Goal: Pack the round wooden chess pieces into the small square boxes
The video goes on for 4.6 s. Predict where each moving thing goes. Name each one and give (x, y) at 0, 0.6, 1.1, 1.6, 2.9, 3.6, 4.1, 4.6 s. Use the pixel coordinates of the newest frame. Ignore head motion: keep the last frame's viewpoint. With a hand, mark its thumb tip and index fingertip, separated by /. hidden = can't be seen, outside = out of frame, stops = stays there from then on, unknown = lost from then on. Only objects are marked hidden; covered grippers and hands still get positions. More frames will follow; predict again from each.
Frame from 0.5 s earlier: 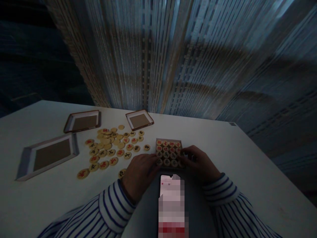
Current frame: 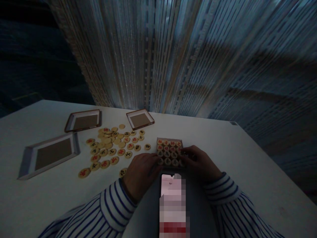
left hand: (159, 166)/(160, 159) (161, 167)/(160, 160) (161, 167)/(161, 160) (160, 167)/(161, 160) (158, 169)/(159, 159) (157, 166)/(159, 158) (152, 157)/(152, 156) (132, 157)/(135, 153)
right hand: (181, 156)/(180, 151) (183, 155)/(180, 152) (183, 156)/(180, 153) (185, 157)/(183, 154) (186, 160)/(183, 149) (186, 159)/(179, 149) (193, 147)/(192, 150) (192, 148)/(189, 148)

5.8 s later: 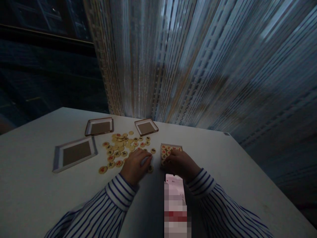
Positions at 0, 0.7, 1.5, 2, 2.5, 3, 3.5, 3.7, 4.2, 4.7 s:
left hand: (150, 158)/(152, 157) (140, 152)/(141, 152) (113, 138)/(116, 136) (103, 141)/(109, 136) (108, 140)/(112, 139) (108, 141)/(110, 139) (107, 141)/(112, 137) (109, 140)/(113, 135) (116, 144)/(116, 135) (117, 142)/(118, 138)
right hand: (166, 164)/(167, 164) (171, 152)/(171, 156) (153, 151)/(152, 153) (132, 148)/(133, 146) (121, 146)/(124, 142) (118, 146)/(120, 142) (121, 145)/(122, 141) (118, 142)/(120, 140) (118, 137)/(119, 138) (116, 139)/(118, 140)

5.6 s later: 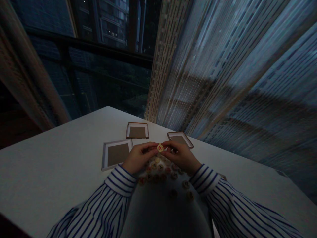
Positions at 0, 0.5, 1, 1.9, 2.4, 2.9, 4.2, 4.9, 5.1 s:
round wooden chess piece with red character: (160, 148) (156, 157) (142, 166) hidden hidden hidden hidden hidden hidden
left hand: (159, 151)/(161, 146) (144, 138)/(143, 137) (139, 136)/(139, 136) (147, 146)/(149, 144) (148, 146)/(150, 146) (148, 147)/(150, 146) (161, 159)/(161, 151) (164, 159)/(164, 151) (164, 158)/(163, 150)
right hand: (162, 153)/(160, 147) (157, 160)/(155, 154) (142, 171)/(141, 164) (170, 159)/(169, 158) (167, 163)/(168, 161) (167, 163)/(171, 165) (168, 155)/(168, 151) (166, 159)/(166, 152) (165, 159)/(166, 153)

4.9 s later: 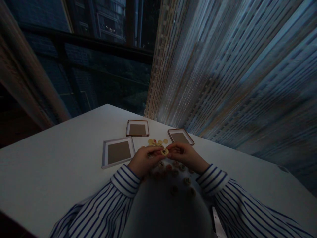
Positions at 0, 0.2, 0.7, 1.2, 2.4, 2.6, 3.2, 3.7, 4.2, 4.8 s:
round wooden chess piece with black character: (165, 152) (164, 151) (165, 153) (166, 154) (170, 160) (175, 165) (200, 180) (223, 188) (248, 178) (248, 174)
left hand: (164, 157)/(164, 149) (164, 156)/(164, 148) (164, 154)/(164, 149) (164, 154)/(163, 151) (170, 161)/(167, 157) (176, 163)/(174, 162) (203, 182)/(197, 174) (227, 189)/(218, 182) (218, 175)/(214, 170) (208, 196)/(210, 181)
right hand: (166, 157)/(167, 150) (166, 157)/(166, 151) (165, 157)/(165, 151) (163, 158)/(165, 152) (172, 167)/(168, 160) (177, 171)/(173, 163) (201, 189)/(198, 175) (221, 194)/(218, 183) (250, 185)/(245, 173) (250, 178)/(243, 171)

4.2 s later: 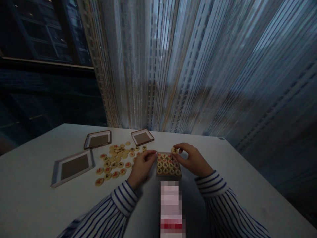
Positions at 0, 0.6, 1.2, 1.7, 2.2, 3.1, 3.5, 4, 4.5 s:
left hand: (157, 155)/(156, 153) (158, 175)/(159, 163) (158, 175)/(160, 165) (158, 175)/(159, 168) (158, 175)/(160, 171) stops
right hand: (175, 155)/(173, 148) (178, 151)/(176, 147) (178, 155)/(177, 153) (177, 157)/(176, 156) (177, 158)/(176, 157) (177, 160)/(175, 158) stops

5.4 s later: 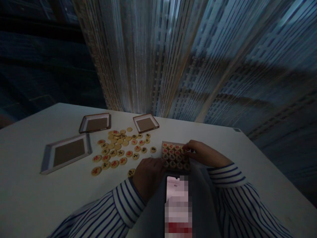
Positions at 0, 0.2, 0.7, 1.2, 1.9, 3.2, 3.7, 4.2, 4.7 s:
left hand: (164, 168)/(166, 164) (163, 168)/(165, 163) (163, 169)/(165, 164) (163, 168)/(165, 163) (163, 169)/(165, 163) (160, 160)/(161, 159) (151, 157)/(152, 157) (134, 160)/(137, 158) (129, 169)/(130, 172)
right hand: (185, 153)/(183, 153) (185, 152)/(183, 153) (186, 153)/(183, 152) (187, 152)/(183, 153) (186, 152)/(184, 153) (187, 149)/(184, 151) (187, 165)/(181, 161) (183, 170)/(179, 169) (180, 171)/(179, 171)

